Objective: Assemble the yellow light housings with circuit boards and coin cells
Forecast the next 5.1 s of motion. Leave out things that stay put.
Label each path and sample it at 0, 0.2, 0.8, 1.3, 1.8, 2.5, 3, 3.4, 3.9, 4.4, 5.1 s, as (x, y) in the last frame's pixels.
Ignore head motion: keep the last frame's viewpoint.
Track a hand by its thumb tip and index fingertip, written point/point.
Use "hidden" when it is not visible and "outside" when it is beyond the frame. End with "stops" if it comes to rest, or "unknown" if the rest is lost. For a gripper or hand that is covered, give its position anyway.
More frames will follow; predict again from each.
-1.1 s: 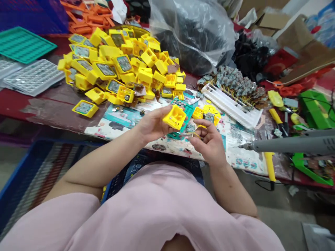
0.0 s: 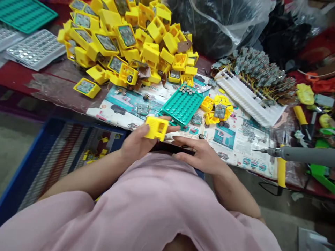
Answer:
yellow light housing: (157, 128) (139, 112) (163, 106) (168, 111) (168, 112) (161, 107) (166, 108) (168, 108) (166, 107) (161, 105) (169, 113)
left hand: (154, 126)/(172, 122) (135, 104)/(156, 104) (160, 101)/(170, 107) (164, 106)/(172, 107) (166, 108)/(172, 106) (158, 103)/(164, 99) (163, 104)/(167, 101) (168, 106)/(170, 102) (166, 104)/(169, 100) (157, 102)/(161, 97) (180, 116)/(172, 108)
right hand: (175, 156)/(171, 143) (188, 118)/(185, 115) (184, 93)/(183, 94) (178, 112)/(176, 111) (177, 112)/(173, 112) (182, 90)/(183, 92) (178, 105)/(180, 102) (181, 109)/(174, 108) (175, 109)/(170, 107) (184, 85)/(184, 91) (188, 119)/(184, 115)

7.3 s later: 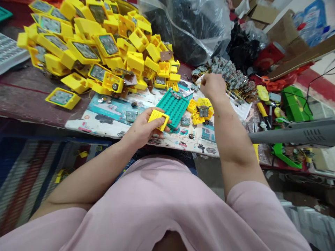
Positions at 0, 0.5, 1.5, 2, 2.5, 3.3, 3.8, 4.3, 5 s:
yellow light housing: (159, 120) (179, 122) (191, 128) (191, 129) (199, 136) (204, 134) stops
grey electric screwdriver: (298, 135) (298, 135) (298, 135) (298, 135) (321, 133) (277, 108) (315, 117) outside outside
left hand: (170, 121)/(163, 113) (180, 118)/(179, 114) (197, 128)/(189, 120) (201, 130)/(189, 121) (207, 136)/(202, 130) (227, 125)/(236, 115) outside (243, 123)/(236, 123) (222, 121)/(220, 123)
right hand: (200, 82)/(197, 82) (192, 134)/(186, 132) (193, 134)/(195, 121) (191, 130)/(189, 118) (290, 152)/(306, 132) (239, 120)/(250, 113) (245, 130)/(265, 115) (297, 137)/(307, 125) (283, 139)/(293, 126)

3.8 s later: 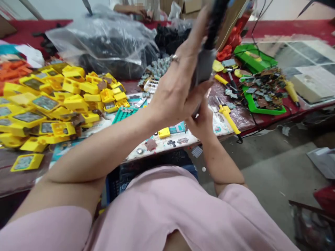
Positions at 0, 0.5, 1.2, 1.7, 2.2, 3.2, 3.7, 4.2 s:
grey electric screwdriver: (203, 73) (256, 77) (250, 81) (247, 86) (222, 94) (174, 100) (175, 95) (168, 86)
left hand: (215, 81)/(215, 26) (189, 104)/(189, 106) (182, 111)/(184, 112) (186, 111)/(187, 114) (168, 135)/(168, 135) (164, 137)/(162, 138) (167, 137)/(162, 129) (169, 136)/(163, 128)
right hand: (180, 112)/(193, 89) (219, 94)/(227, 79) (211, 101)/(220, 85) (212, 106)/(220, 89) (203, 107)/(189, 80) (157, 114)/(155, 93) (154, 110)/(155, 118) (150, 113)/(145, 115)

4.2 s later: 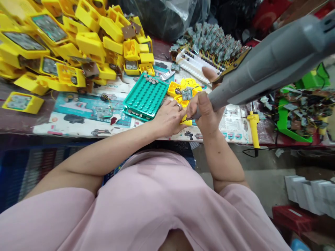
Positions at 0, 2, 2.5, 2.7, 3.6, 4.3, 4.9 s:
yellow light housing: (186, 119) (204, 103) stops
yellow light housing: (71, 76) (48, 59) (143, 118) (151, 112) (163, 110) stops
grey electric screwdriver: (264, 68) (263, 109) stops
brown circuit board with wires: hidden (17, 20) (147, 101) (152, 90) (152, 91) (151, 88) (146, 95)
left hand: (189, 126)/(184, 114) (17, 25)/(44, 46) (142, 98)/(142, 105) (149, 95)/(152, 101) (154, 102)/(160, 95) (157, 105)/(158, 98) (155, 110)/(157, 97)
right hand: (199, 97)/(184, 94) (223, 145)/(226, 132) (141, 127)/(143, 105) (153, 122)/(158, 105) (173, 113)/(172, 103) (171, 115)/(173, 106) (167, 126)/(159, 125)

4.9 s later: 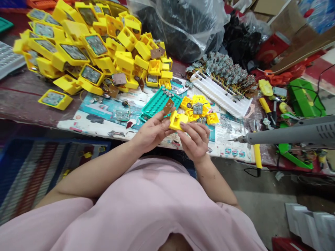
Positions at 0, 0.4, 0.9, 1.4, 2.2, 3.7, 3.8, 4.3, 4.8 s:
yellow light housing: (178, 121) (175, 126) (172, 126) (168, 126) (168, 125) (138, 102) (139, 103) (142, 105) (137, 106)
brown circuit board with wires: (168, 107) (162, 113) hidden hidden hidden hidden hidden hidden hidden
left hand: (175, 121)/(176, 110) (159, 105)/(169, 113) (158, 119)/(166, 115) (163, 129)/(164, 119) (163, 132)/(164, 121) (139, 102)/(140, 96) (141, 103)/(142, 97) (145, 107)/(148, 100) (138, 106)/(140, 99)
right hand: (179, 136)/(175, 135) (179, 139)/(175, 138) (180, 137)/(172, 136) (180, 135)/(170, 134) (170, 136)/(172, 121) (158, 105)/(159, 100) (153, 105)/(152, 103) (152, 109)/(144, 111) (168, 92)/(168, 96)

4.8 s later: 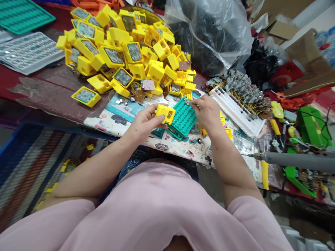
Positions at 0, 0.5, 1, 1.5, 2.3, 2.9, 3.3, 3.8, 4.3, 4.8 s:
yellow light housing: (165, 114) (164, 112) (166, 111) (171, 111) (170, 105) (165, 107) (171, 111) (170, 113) stops
left hand: (168, 116)/(167, 108) (171, 116)/(167, 108) (173, 117)/(168, 103) (178, 117)/(172, 105) (177, 109)/(169, 100) (170, 112)/(165, 98) (179, 117)/(173, 104) (177, 120)/(172, 107) (173, 118)/(169, 106) (177, 116)/(169, 107)
right hand: (191, 103)/(188, 106) (189, 102)/(187, 102) (184, 104)/(185, 100) (179, 112)/(175, 110) (188, 110)/(184, 109) (188, 110)/(187, 111) (184, 113)/(179, 111) (182, 116)/(177, 114) (189, 101)/(188, 102) (185, 120)/(181, 116)

